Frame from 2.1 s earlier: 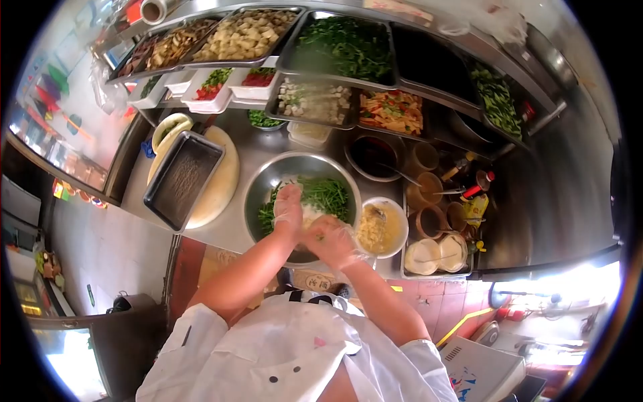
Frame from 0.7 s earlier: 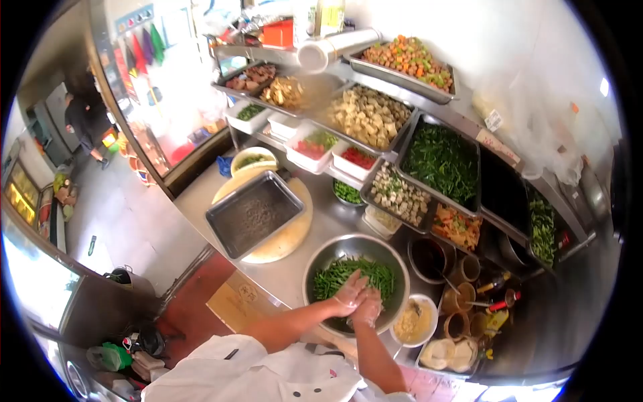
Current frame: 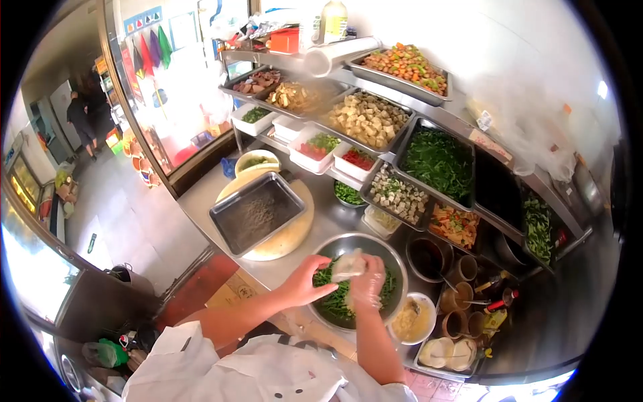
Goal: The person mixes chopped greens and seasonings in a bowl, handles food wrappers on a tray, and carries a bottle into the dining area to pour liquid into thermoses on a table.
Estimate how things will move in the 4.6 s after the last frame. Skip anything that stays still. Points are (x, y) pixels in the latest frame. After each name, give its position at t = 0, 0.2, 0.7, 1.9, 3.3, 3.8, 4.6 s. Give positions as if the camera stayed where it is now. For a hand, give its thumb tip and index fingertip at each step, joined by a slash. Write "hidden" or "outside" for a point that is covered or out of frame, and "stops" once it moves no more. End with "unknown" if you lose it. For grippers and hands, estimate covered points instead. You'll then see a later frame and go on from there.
blue cloth: (229, 168) (229, 168) (229, 168) (229, 168) (232, 161) (204, 172) (194, 173)
clear plastic glove: (348, 265) (286, 241) (238, 212) stops
clear plastic glove: hidden hidden hidden (239, 197) (265, 226) stops
left hand: (333, 286)/(328, 262) (276, 238)/(276, 233) (229, 217)/(229, 191) (231, 183)/(221, 169) (230, 162)/(231, 156) (201, 178)/(203, 173) (190, 173)/(191, 168)
right hand: (358, 263)/(361, 259) (292, 248)/(304, 231) (278, 205)/(272, 209) (204, 210)/(216, 190) (233, 224)/(242, 222) (202, 175)/(206, 167) (199, 179)/(203, 181)

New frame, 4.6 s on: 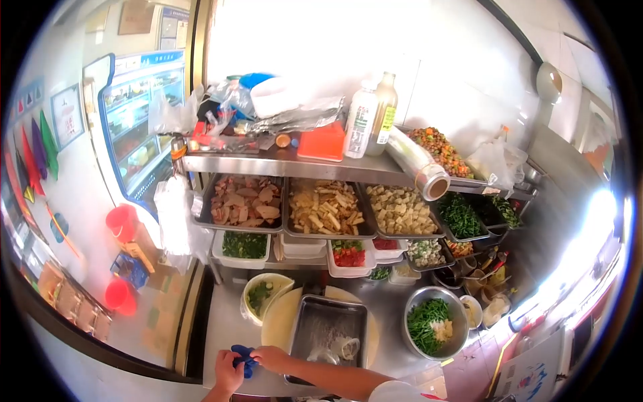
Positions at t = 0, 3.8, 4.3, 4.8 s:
white paper tissue: hidden (366, 107) (394, 307) (417, 341)
left hand: (241, 364)/(238, 358) (351, 121)/(355, 117) (369, 304)/(365, 293) (406, 352)/(405, 347)
right hand: (252, 361)/(255, 358) (411, 379)/(410, 377) (446, 314)/(398, 301) (425, 339)/(412, 326)

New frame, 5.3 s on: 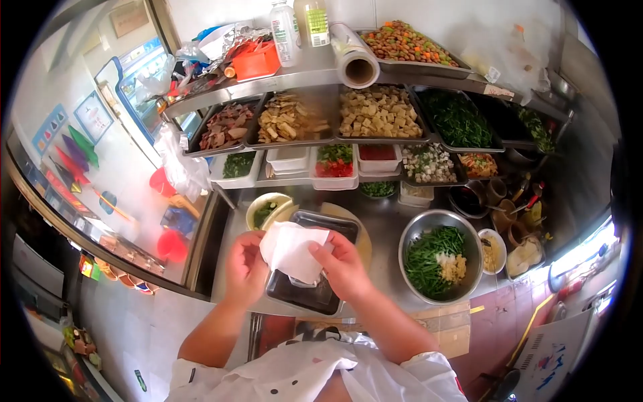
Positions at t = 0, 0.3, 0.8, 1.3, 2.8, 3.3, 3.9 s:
white paper tissue: (294, 251) (274, 238) (316, 256) (337, 268) hidden hidden hidden
left hand: (267, 250)/(262, 241) (246, 238)/(241, 229) (251, 253)/(270, 257) (282, 279)/(294, 276) unknown
right hand: (314, 243)/(310, 236) (297, 237)/(296, 237) (323, 241)/(334, 235) (342, 264)/(351, 259) unknown

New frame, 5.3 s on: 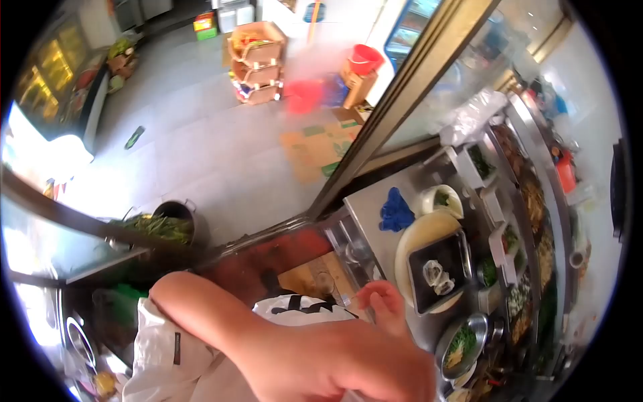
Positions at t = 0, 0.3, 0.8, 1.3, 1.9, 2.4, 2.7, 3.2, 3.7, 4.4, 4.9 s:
white paper tissue: hidden (415, 349) (383, 350) hidden hidden hidden hidden hidden hidden outside (517, 342)
left hand: outside (414, 350)/(416, 337) (374, 348)/(366, 330) unknown
right hand: (370, 296)/(367, 287) (409, 306)/(395, 294) (391, 343)/(384, 326) outside outside (439, 336)/(425, 331) (431, 326)/(419, 320) (411, 323)/(400, 318) (403, 345)/(394, 338) (454, 362)/(449, 361) (470, 343)/(465, 341)

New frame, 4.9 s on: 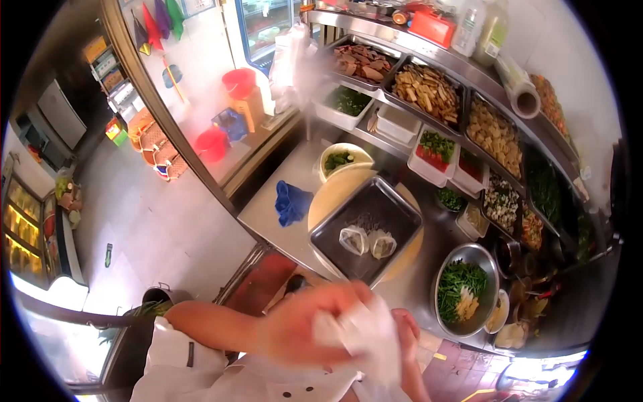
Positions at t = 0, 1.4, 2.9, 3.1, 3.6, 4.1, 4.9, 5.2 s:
white paper tissue: (364, 337) (315, 211) (285, 228) (323, 260) (339, 160) stops
left hand: (348, 352)/(350, 323) (249, 128)/(270, 121) (185, 183)/(205, 166) (267, 171)/(277, 163) (319, 168)/(319, 170) (295, 245)/(299, 242) (491, 35)/(463, 3) (481, 34)/(457, 7)
right hand: (400, 315)/(390, 314) (363, 253)/(356, 249) (343, 257)/(337, 254) (341, 250)/(337, 251) (364, 309)/(362, 308) (351, 355)/(341, 358) (496, 258)/(490, 263) (504, 243)/(498, 248)

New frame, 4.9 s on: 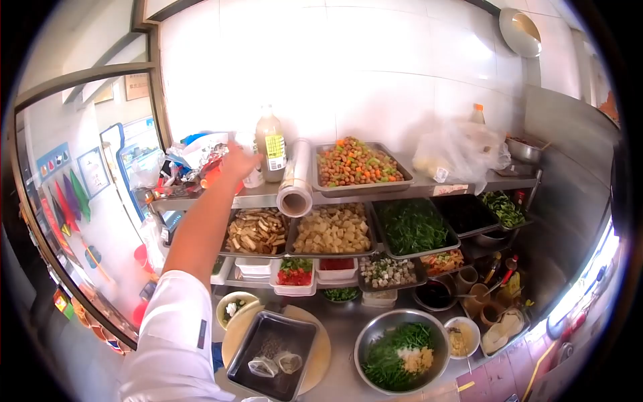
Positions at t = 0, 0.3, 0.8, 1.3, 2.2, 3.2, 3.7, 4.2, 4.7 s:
bottle with yellow-green label: (271, 146) (271, 146) (271, 144) (275, 143) outside (74, 314) (131, 266) (173, 230) (201, 190)
clear bottle with white label: (251, 166) (243, 162) (236, 147) (236, 147) hidden hidden hidden hidden hidden
left hand: (260, 157)/(232, 144) (252, 163)/(229, 151) (275, 134)/(253, 115) (286, 135)/(260, 120) outside (79, 320)/(75, 317) (109, 273)/(113, 271) (147, 238)/(150, 239) (181, 208)/(183, 210)
right hand: (386, 323)/(385, 329) (384, 308)/(385, 313) (384, 303)/(386, 307) (385, 303)/(387, 305) outside (75, 323)/(76, 319) (123, 265)/(131, 261) (167, 227)/(177, 227) (195, 188)/(204, 189)

